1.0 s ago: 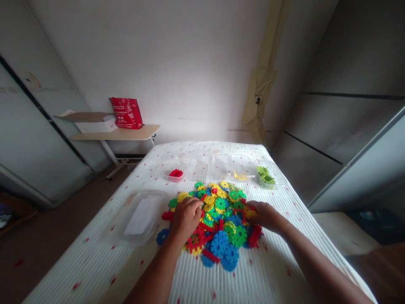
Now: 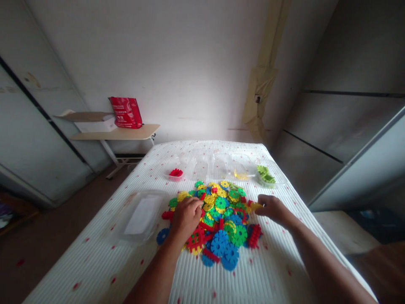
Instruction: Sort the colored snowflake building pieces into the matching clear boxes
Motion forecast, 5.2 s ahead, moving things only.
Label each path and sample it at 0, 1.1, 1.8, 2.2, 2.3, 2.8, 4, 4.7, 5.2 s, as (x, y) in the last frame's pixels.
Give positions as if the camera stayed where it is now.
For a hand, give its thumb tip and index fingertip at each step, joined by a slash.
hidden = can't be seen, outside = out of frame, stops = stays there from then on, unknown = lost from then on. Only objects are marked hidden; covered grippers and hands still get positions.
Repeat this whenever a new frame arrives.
yellow snowflake piece: (255, 206) (238, 173) stops
yellow snowflake piece: hidden hidden hidden hidden hidden (236, 197) (236, 197) (237, 193) (238, 187)
right hand: (257, 211)/(262, 211) (246, 165)/(244, 163) (245, 189)/(241, 190) (234, 200)/(229, 192) (235, 200)/(230, 192) (245, 196)/(241, 189) (235, 201)/(232, 193) (238, 192)/(234, 193) (240, 186)/(236, 183)

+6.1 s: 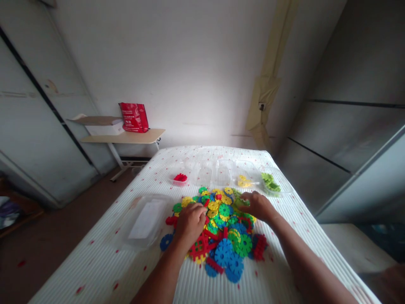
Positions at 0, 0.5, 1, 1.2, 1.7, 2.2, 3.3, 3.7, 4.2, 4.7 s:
light green snowflake pieces: (242, 203) (246, 196) (239, 208) (238, 208) (242, 204) (249, 199) (266, 180) stops
left hand: (202, 212)/(208, 213) (202, 212)/(207, 212) (202, 212)/(208, 213) (202, 212)/(208, 212) (202, 212)/(208, 211) (202, 211)/(208, 211) (202, 212)/(208, 212) (197, 209)/(205, 207) (181, 200)/(186, 195) (180, 202)/(187, 197)
right hand: (241, 206)/(241, 199) (248, 203)/(241, 189) (242, 218)/(232, 201) (242, 218)/(232, 201) (247, 211)/(236, 197) (254, 204)/(245, 191) (267, 184)/(259, 178) (257, 204)/(252, 206) (256, 200)/(253, 199) (257, 202)/(255, 202)

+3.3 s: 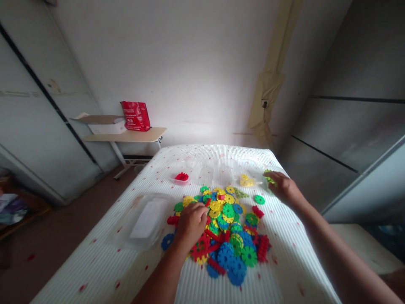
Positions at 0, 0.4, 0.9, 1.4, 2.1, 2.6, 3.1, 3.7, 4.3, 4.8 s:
left hand: (204, 212)/(210, 211) (199, 208)/(207, 207) (182, 200)/(187, 195) (181, 202)/(189, 197) (193, 209)/(196, 203) (195, 210)/(198, 203) (196, 208)/(201, 198) (202, 214)/(207, 199) (202, 215)/(207, 200) (204, 218)/(210, 201)
right hand: (271, 184)/(262, 177) (260, 204)/(254, 205) (259, 200)/(256, 198) (260, 202)/(258, 202) stops

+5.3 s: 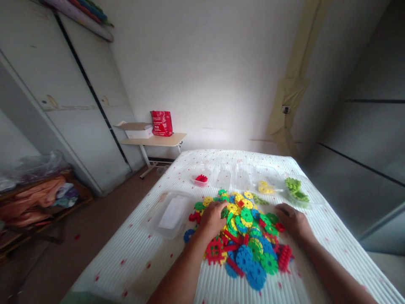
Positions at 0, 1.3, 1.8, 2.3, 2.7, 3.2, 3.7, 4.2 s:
green snowflake pieces: hidden (224, 196) (221, 192) (230, 178) (226, 179) stops
blue snowflake pieces: hidden hidden hidden hidden hidden (256, 214) (263, 209) (271, 243)
left hand: (221, 218)/(228, 203) (221, 215)/(232, 206) (217, 192)/(223, 186) (227, 178)/(231, 175) (213, 211)/(222, 209) (214, 218)/(222, 216) stops
right hand: (278, 211)/(275, 211) (278, 211)/(275, 211) (278, 211)/(275, 211) (278, 211)/(274, 211) (273, 209)/(270, 209) (257, 219)/(251, 211) (260, 212)/(257, 204) (274, 252)/(260, 237)

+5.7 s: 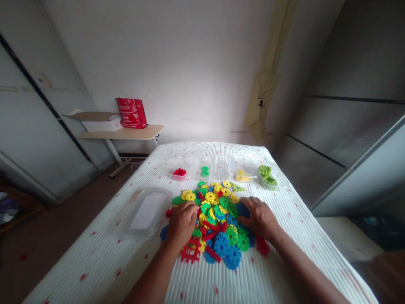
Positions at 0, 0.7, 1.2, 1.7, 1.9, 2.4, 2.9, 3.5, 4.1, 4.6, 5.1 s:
blue snowflake pieces: (243, 210) (241, 206) (240, 206) (252, 195) (250, 194) (236, 185) (222, 163) (221, 174) stops
left hand: (193, 211)/(200, 208) (193, 210)/(201, 208) (193, 211)/(201, 208) (193, 211)/(200, 208) (193, 211)/(201, 209) (193, 211)/(200, 209) (189, 208)/(197, 203) (188, 207)/(195, 201) (187, 211)/(195, 203) (188, 221)/(196, 213) (187, 220)/(194, 214)
right hand: (241, 217)/(240, 203) (247, 199)/(245, 201) (238, 209)/(240, 202) (254, 190)/(245, 191) (255, 188)/(245, 192) (234, 179)/(234, 177) (222, 159)/(223, 155) (230, 156)/(228, 154) (245, 194)/(242, 192) (224, 195)/(223, 188) (231, 193)/(228, 187)

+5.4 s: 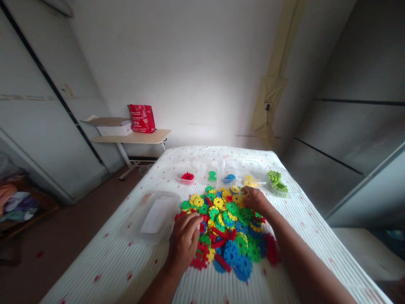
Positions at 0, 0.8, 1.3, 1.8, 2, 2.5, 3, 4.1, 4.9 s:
bunch of yellow snowflake pieces: (243, 195) (238, 197) (238, 195) (242, 198) (245, 190) (244, 194) (243, 198) (254, 180) (249, 176)
right hand: (246, 198)/(240, 192) (238, 198)/(235, 192) (239, 201)/(238, 196) (241, 198)/(244, 198) (246, 193)/(243, 191) (241, 194)/(237, 193) (249, 200)/(239, 194) (255, 182)/(254, 181) (267, 214)/(265, 210)

